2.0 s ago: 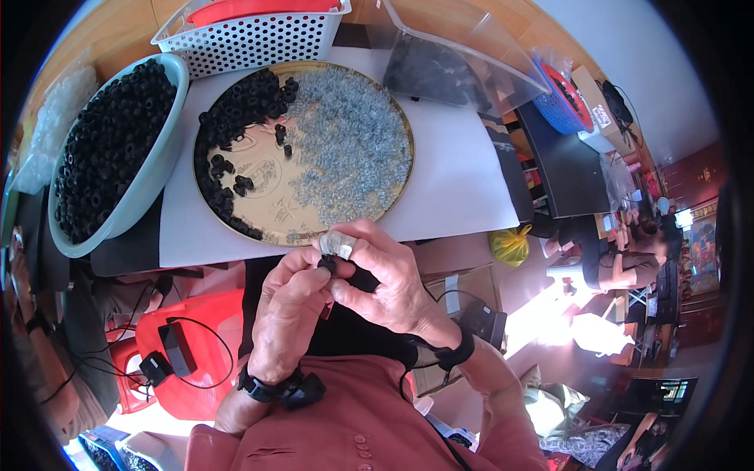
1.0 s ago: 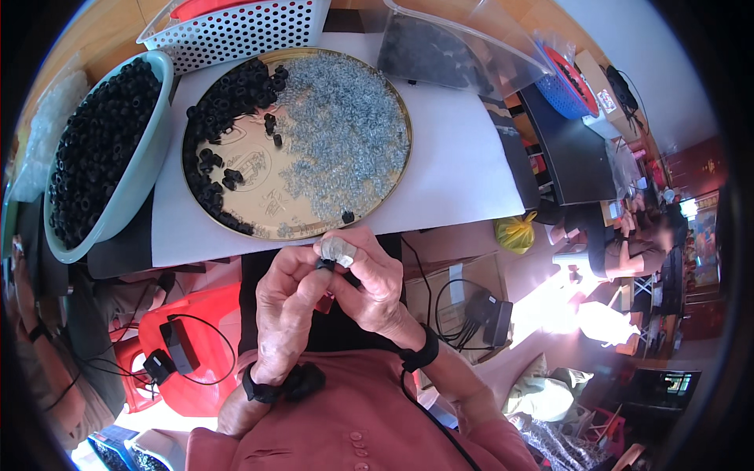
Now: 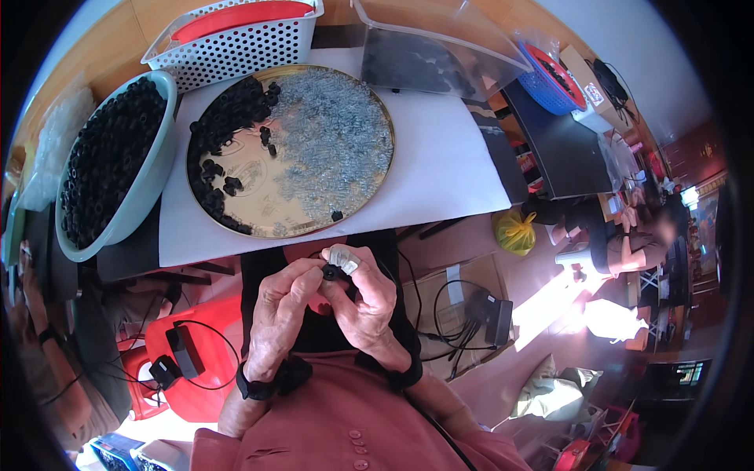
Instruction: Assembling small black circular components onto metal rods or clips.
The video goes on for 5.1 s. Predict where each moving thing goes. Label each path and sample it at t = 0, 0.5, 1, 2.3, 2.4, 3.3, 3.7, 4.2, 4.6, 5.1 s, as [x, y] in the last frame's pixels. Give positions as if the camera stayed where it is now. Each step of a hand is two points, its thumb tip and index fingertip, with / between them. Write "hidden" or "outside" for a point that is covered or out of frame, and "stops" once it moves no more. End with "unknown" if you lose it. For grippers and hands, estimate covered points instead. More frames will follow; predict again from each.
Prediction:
black circular socket: [331, 272] [435, 15] hidden hidden hidden hidden hidden hidden hidden hidden
black circular socket: hidden hidden hidden [304, 251] [305, 254] [280, 253] [265, 238] [269, 241] [277, 240] [275, 246]
left hand: [315, 270]/[331, 269] [312, 259]/[344, 265] [275, 253]/[306, 262] [301, 260]/[304, 241] [302, 264]/[305, 246] [277, 261]/[283, 246] [259, 245]/[269, 231] [264, 247]/[274, 232] [270, 248]/[278, 228] [275, 254]/[277, 234]
right hand: [323, 279]/[332, 254] [417, 25]/[421, 17] [247, 111]/[238, 105] [311, 232]/[313, 222] [304, 202]/[305, 191] [280, 170]/[269, 161] [280, 207]/[267, 192] [283, 250]/[271, 235] [287, 229]/[283, 218] [280, 233]/[276, 222]

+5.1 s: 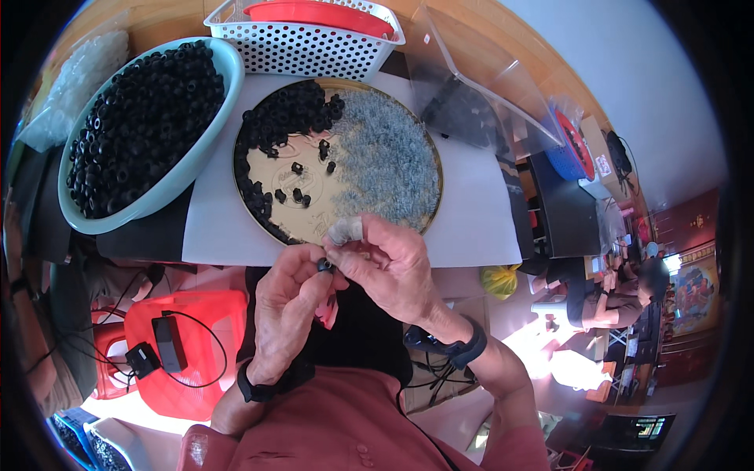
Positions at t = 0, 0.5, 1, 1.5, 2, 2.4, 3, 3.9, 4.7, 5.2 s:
black circular socket: [324, 265] [325, 266] [303, 255] [337, 266] [347, 267] [354, 271] [360, 278] [362, 282] stops
small black insert: [305, 201] [298, 195] [316, 216] [336, 239] [358, 264] hidden hidden hidden hidden hidden
left hand: [323, 273]/[327, 252] [321, 272]/[327, 257] [296, 262]/[307, 246] [331, 275]/[342, 259] [343, 274]/[351, 256] [347, 277]/[355, 258] [351, 280]/[358, 274] [353, 286]/[358, 274] [356, 289]/[365, 271] [355, 289]/[367, 276]
right hand: [337, 255]/[335, 243] [317, 197]/[312, 182] [335, 251]/[327, 242] [373, 257]/[364, 241] [367, 265]/[360, 254] [365, 284]/[362, 253] [351, 287]/[363, 259] [347, 290]/[363, 265] [370, 291]/[367, 269] [357, 293]/[370, 263]

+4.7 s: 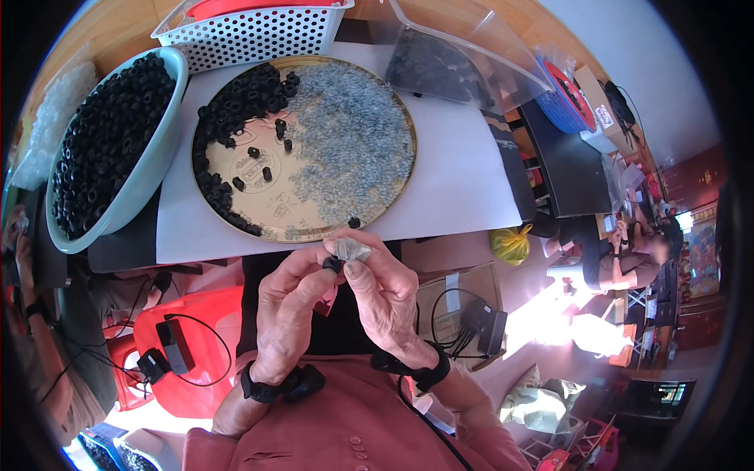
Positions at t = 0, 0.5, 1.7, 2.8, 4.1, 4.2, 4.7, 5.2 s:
left hand: [325, 271]/[334, 250] [324, 271]/[336, 255] [296, 274]/[324, 278] [336, 293]/[336, 262] [309, 268]/[317, 248] [308, 267]/[316, 246] [309, 271]/[316, 248] [310, 276]/[318, 256]
right hand: [338, 271]/[332, 248] [329, 275]/[334, 241] [329, 276]/[339, 248] [340, 279]/[324, 295] [289, 71]/[285, 70] [285, 80]/[279, 80] [282, 97]/[278, 104] [306, 169]/[294, 154]

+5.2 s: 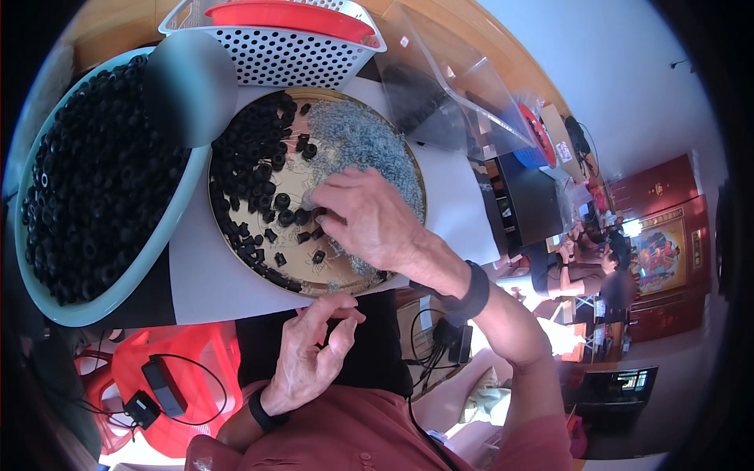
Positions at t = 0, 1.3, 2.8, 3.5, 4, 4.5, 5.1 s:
black circular socket: hidden [335, 311] [337, 307] [323, 304] [323, 304] [350, 310] [351, 309]
small black insert: hidden [336, 242] [336, 242] [341, 251] [345, 257] [374, 313] [373, 308]
left hand: [348, 324]/[350, 305] [329, 317]/[330, 294] [331, 313]/[340, 293] [315, 311]/[328, 295] [316, 311]/[329, 297] [346, 318]/[350, 297] [349, 318]/[352, 296]
right hand: [329, 219]/[318, 202] [356, 315]/[356, 305] [358, 300]/[353, 293] [332, 252]/[330, 240] [349, 261]/[338, 245] [374, 304]/[366, 300] [370, 308]/[366, 299]

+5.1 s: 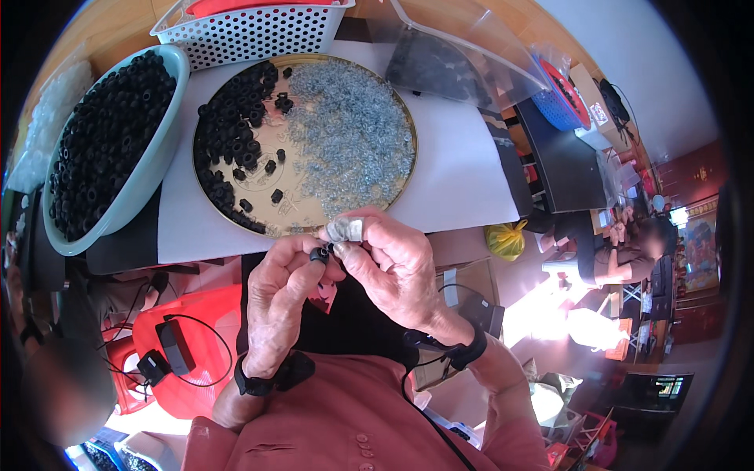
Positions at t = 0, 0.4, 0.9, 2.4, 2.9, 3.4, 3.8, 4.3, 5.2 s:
black circular socket: [318, 254] [323, 255] [332, 259] [336, 264] [341, 260] [344, 268] stops
left hand: [313, 263]/[322, 242] [318, 265]/[326, 242] [325, 265]/[336, 257] [327, 269]/[343, 258] [334, 261]/[351, 248] [333, 264]/[349, 261] [334, 272]/[344, 256] [338, 274]/[348, 258] [330, 271]/[344, 264]
right hand: [337, 254]/[330, 241] [336, 257]/[329, 240] [331, 273]/[331, 238] [327, 273]/[336, 242] [335, 265]/[344, 238] [337, 271]/[346, 245] [341, 274]/[352, 247] [350, 274]/[350, 250] [337, 276]/[343, 250]

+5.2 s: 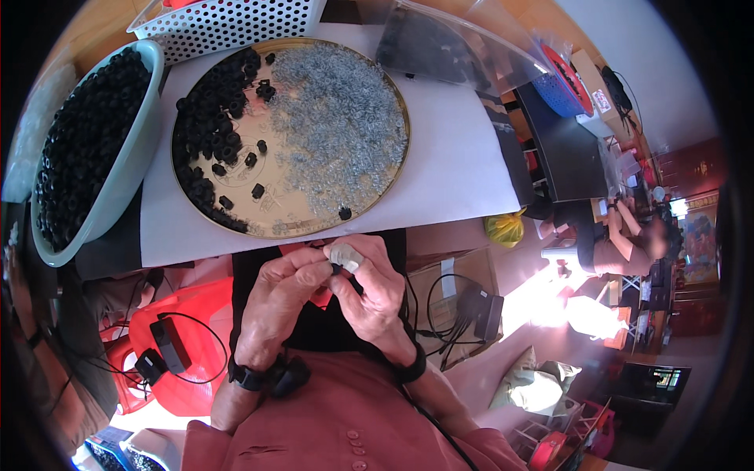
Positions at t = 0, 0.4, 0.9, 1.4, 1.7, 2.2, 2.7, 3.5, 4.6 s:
black circular socket: [336, 267] [328, 270] [336, 275] [330, 268] [331, 270] [346, 287] [329, 292] [327, 288] [335, 288]
left hand: [318, 270]/[333, 262] [316, 266]/[332, 280] [317, 271]/[335, 277] [325, 274]/[334, 259] [327, 280]/[332, 261] [335, 299]/[350, 270] [368, 317]/[353, 257] [356, 293]/[359, 273] [317, 263]/[326, 267]
right hand: [326, 274]/[331, 248] [319, 284]/[328, 255] [326, 282]/[335, 256] [334, 273]/[332, 256] [340, 274]/[337, 258] [339, 298]/[332, 265] [328, 305]/[329, 279] [329, 301]/[331, 286] [329, 298]/[333, 273]

